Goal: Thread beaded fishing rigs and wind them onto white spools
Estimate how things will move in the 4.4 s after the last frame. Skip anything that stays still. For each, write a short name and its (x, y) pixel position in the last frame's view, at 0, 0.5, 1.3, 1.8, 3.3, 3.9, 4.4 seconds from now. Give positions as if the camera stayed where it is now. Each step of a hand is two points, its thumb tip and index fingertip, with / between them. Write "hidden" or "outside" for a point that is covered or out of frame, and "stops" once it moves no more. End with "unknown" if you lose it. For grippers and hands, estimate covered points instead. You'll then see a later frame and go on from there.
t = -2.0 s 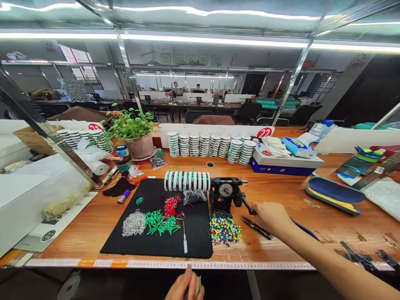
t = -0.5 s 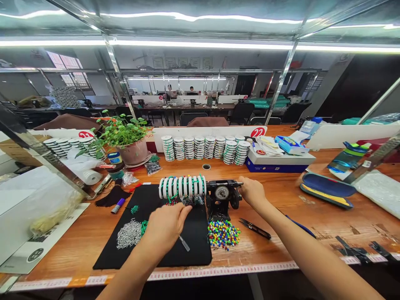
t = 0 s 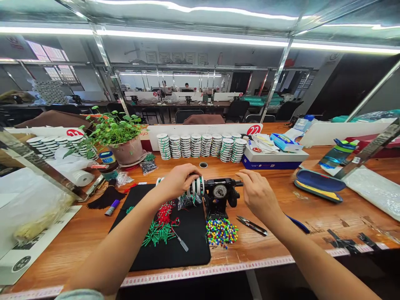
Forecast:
black winder crank handle: (240, 183) (236, 193) stops
right hand: (242, 183)/(234, 174) (203, 190)/(196, 177) (203, 198)/(201, 199) (209, 213)/(205, 218) (200, 201)/(196, 201) (193, 226)/(192, 229) (193, 204)/(192, 204)

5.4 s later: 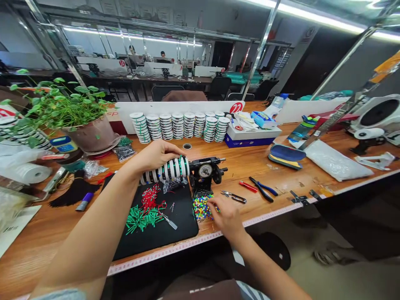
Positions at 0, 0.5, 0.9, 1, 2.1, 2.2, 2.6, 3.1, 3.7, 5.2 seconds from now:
left hand: (179, 156)/(187, 157) (179, 157)/(185, 157) (179, 159)/(184, 160) (179, 159)/(184, 160) (178, 161)/(186, 161) (178, 161)/(186, 161) (179, 160)/(186, 162) (177, 159)/(184, 161) (177, 160)/(184, 161) (175, 157)/(176, 160)
right hand: (210, 202)/(206, 204) (220, 196)/(219, 203) (217, 182)/(214, 182) (211, 177)/(208, 175) (182, 164)/(190, 165) (182, 164)/(190, 166) (181, 166)/(188, 166) (182, 167)/(189, 168) (186, 170)/(188, 174) (184, 176)/(188, 172)

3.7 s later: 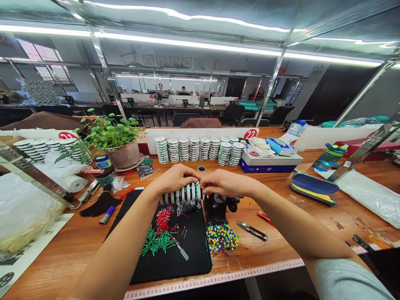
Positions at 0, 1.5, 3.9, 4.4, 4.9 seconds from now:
row of white spools: (182, 193) (182, 192) (188, 206) (187, 205) (181, 200)
left hand: (197, 181)/(203, 183) (195, 179)/(196, 181) (195, 193)/(193, 194) (194, 195)/(193, 194) (193, 186)/(193, 187)

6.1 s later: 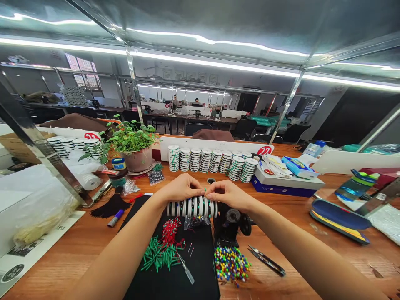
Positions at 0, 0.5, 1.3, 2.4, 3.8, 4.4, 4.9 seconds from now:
row of white spools: (192, 208) (192, 208) (193, 206) (193, 206) (194, 205) (202, 202) (197, 204)
left hand: (206, 194)/(205, 197) (205, 194)/(204, 197) (209, 184)/(201, 197) (209, 183)/(201, 199) (210, 202)/(217, 200) (217, 197)/(217, 198) (216, 198)/(216, 198)
right hand: (205, 198)/(207, 199) (205, 199)/(206, 200) (203, 197)/(213, 200) (204, 200)/(209, 201) (216, 209)/(211, 194) (257, 230)/(252, 230) (257, 259)/(253, 262)

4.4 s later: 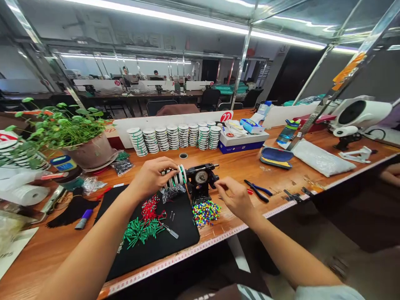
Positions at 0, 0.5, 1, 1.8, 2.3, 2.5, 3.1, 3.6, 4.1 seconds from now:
row of white spools: (165, 179) (160, 182) (159, 184) stops
left hand: (178, 171)/(179, 171) (177, 171)/(178, 172) (174, 172)/(179, 171) (173, 172)/(178, 171) (172, 172)/(178, 171) (172, 170)/(179, 171) (172, 171)/(178, 170) (172, 172)/(178, 172) (171, 163)/(172, 174)
right hand: (216, 186)/(213, 187) (222, 206)/(220, 210) (199, 181)/(198, 181) (175, 173)/(181, 175) (174, 174)/(180, 176) (173, 173)/(180, 176) (175, 179)/(177, 183) (175, 181)/(179, 181) (174, 180)/(176, 173)

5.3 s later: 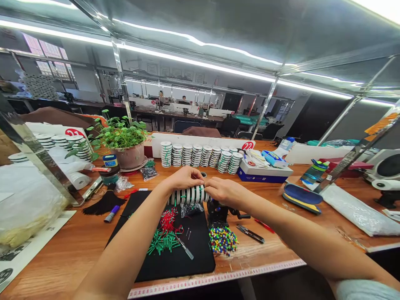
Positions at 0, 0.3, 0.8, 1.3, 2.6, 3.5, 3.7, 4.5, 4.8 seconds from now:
row of white spools: (187, 195) (188, 196) (189, 195) (189, 195) (190, 194) (191, 195) (191, 194) (194, 202) (194, 201)
left hand: (204, 184)/(204, 185) (203, 184)/(204, 185) (203, 184)/(204, 186) (203, 183)/(204, 186) (205, 182)/(204, 183) (170, 194)/(176, 194) (171, 190)/(177, 194) (171, 197)/(173, 203) (171, 193)/(168, 209)
right hand: (209, 191)/(206, 194) (210, 191)/(207, 194) (209, 189)/(210, 191) (207, 190)/(208, 192) (209, 193)/(212, 193) (208, 203)/(202, 184) (208, 202)/(201, 183) (211, 205)/(206, 189) (209, 208)/(206, 189)

